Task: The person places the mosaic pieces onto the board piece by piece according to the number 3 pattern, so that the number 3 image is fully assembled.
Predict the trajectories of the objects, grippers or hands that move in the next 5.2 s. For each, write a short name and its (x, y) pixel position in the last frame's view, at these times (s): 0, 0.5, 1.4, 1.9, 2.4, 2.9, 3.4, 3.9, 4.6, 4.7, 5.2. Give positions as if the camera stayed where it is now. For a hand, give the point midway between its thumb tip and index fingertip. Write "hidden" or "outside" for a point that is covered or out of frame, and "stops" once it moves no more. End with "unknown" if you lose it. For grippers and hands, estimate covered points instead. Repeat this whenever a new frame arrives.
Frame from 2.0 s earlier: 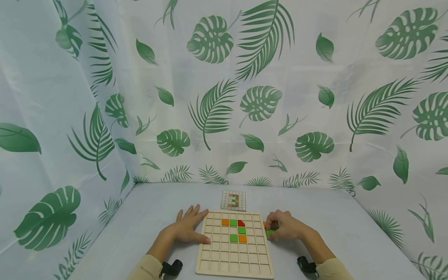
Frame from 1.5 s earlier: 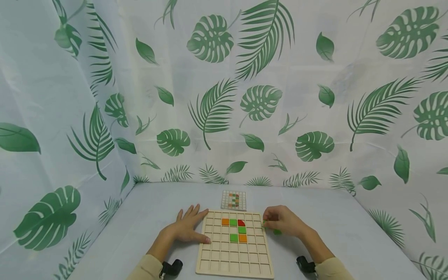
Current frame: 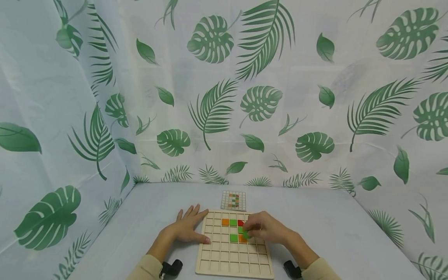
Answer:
green square tile: (246, 235) (245, 240) (242, 246) stops
right hand: (252, 233) (251, 237) (249, 242) (250, 244) (249, 243) (250, 246) (248, 236) (258, 216) (271, 211) (273, 212) (276, 216)

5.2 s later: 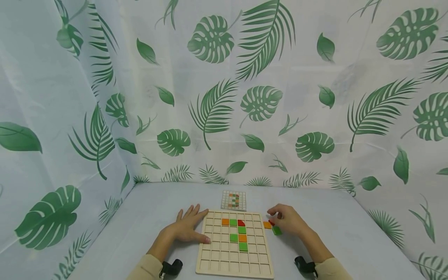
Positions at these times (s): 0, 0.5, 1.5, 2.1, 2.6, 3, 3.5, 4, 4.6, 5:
red quarter-circle tile: (271, 222) (272, 220) (272, 212) (263, 216) (255, 221) (252, 223) (247, 228) (245, 236) (243, 248) (243, 253)
right hand: (276, 216) (278, 220) (277, 214) (267, 219) (259, 223) (256, 226) (252, 230) (250, 234) (251, 247) (251, 250)

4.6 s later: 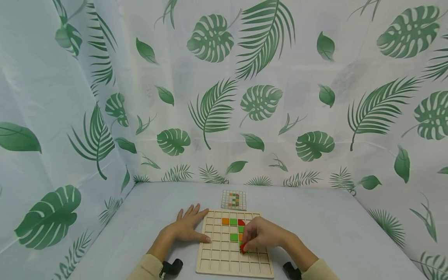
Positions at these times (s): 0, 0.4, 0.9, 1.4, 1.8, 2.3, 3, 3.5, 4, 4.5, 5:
right hand: (251, 247) (251, 250) (251, 253) (251, 254) (250, 249) (254, 232) (266, 218) (271, 218) (275, 221) (278, 227) (279, 228)

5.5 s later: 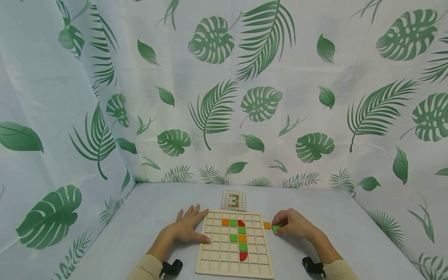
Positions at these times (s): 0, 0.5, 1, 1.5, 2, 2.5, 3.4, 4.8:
green square tile: (276, 229) (275, 225) (262, 220) (246, 226) (241, 232) (236, 242) (234, 250) (234, 255)
right hand: (281, 229) (280, 224) (268, 217) (254, 223) (248, 229) (244, 240) (242, 248) (240, 252)

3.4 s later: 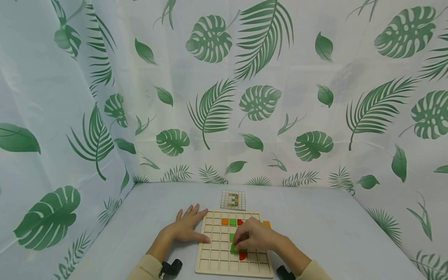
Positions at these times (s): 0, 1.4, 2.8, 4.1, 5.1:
right hand: (241, 247) (239, 251) (243, 229) (265, 216) (270, 221)

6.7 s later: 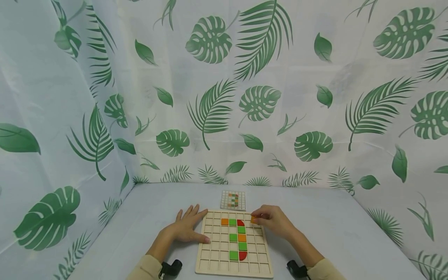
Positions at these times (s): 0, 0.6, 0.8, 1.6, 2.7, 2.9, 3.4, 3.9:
orange square tile: (254, 220) (244, 223) (240, 228) (230, 238) (224, 248) (224, 248) (224, 253) (224, 254)
right hand: (259, 217) (250, 221) (246, 225) (237, 237) (231, 248) (231, 248) (230, 251) (230, 253)

